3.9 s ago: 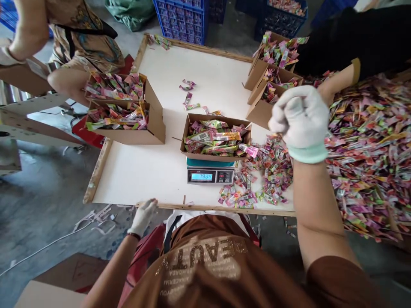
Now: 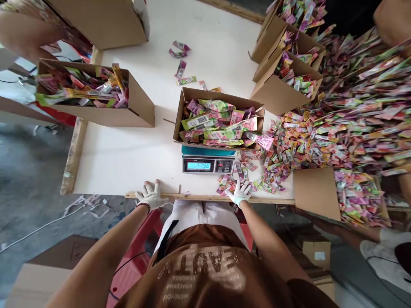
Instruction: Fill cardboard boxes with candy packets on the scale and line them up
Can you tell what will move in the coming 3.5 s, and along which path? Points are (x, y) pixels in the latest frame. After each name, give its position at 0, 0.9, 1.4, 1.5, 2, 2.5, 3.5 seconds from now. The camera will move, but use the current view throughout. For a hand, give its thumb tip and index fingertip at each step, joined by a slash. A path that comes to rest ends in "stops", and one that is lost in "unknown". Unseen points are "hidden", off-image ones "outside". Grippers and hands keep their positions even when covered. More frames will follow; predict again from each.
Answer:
right hand: (210, 189)/(219, 182) (226, 189)/(238, 183) (224, 190)/(237, 183) (224, 190)/(237, 183) (224, 190)/(237, 183) (224, 193)/(235, 185) (279, 167)/(282, 155)

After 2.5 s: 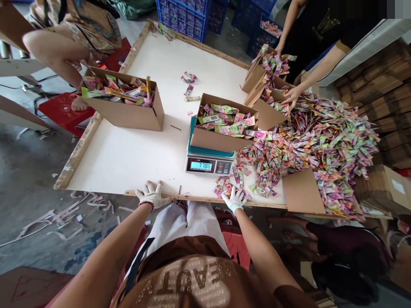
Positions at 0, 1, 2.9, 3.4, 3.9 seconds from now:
cardboard box of candy packets: (225, 125) (225, 125) (225, 125) (173, 137) (113, 152)
left hand: (173, 197)/(158, 182) (172, 197)/(157, 182) (188, 109)/(188, 116) unknown
right hand: (223, 195)/(233, 188) (271, 158)/(272, 153) (257, 168)/(255, 168) (225, 195)/(227, 188) unknown

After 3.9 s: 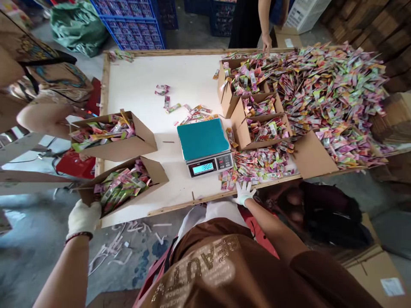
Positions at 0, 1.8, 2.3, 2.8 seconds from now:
cardboard box of candy packets: (122, 186) (122, 173) (125, 151) (124, 150)
left hand: (102, 199)/(96, 201) (130, 177)/(133, 175) (124, 159)/(131, 160) (121, 156)/(125, 164)

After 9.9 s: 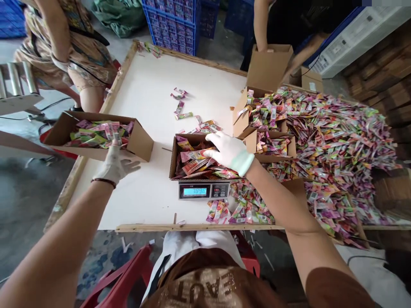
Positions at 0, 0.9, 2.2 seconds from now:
cardboard box of candy packets: (100, 137) (95, 148) (95, 148)
left hand: (119, 139)/(126, 151) (146, 196)/(147, 194) (151, 156)/(150, 156)

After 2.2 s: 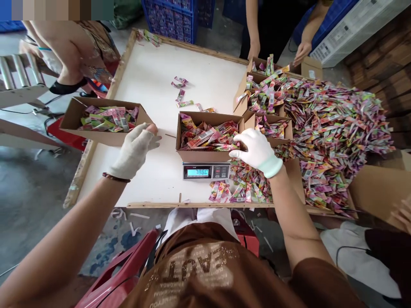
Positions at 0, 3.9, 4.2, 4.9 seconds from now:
handful of candy packets: hidden hidden (266, 174) (207, 125)
left hand: (158, 125)/(156, 129) (148, 190)/(151, 193) (160, 190)/(159, 190) (171, 198)/(170, 195)
right hand: (229, 151)/(234, 142) (245, 170)/(252, 163) (249, 172)/(251, 168) (211, 131)/(209, 131)

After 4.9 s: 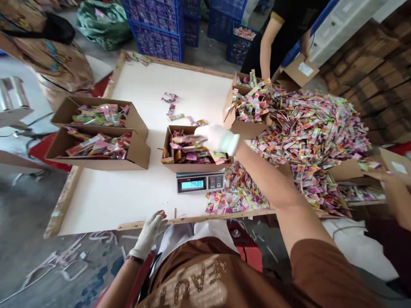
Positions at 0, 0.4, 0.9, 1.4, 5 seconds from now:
cardboard box of candy packets: (248, 110) (248, 110) (248, 110) (248, 110) (229, 122)
small bunch of candy packets: hidden hidden (238, 194) (262, 185) hidden
left hand: (165, 215)/(165, 212) (158, 221)/(159, 219) (147, 193)/(146, 191) (154, 163)/(153, 159) unknown
right hand: (201, 145)/(200, 144) (209, 152)/(205, 139) (230, 197)/(241, 189) (247, 173)/(249, 176) (231, 157)/(234, 159)

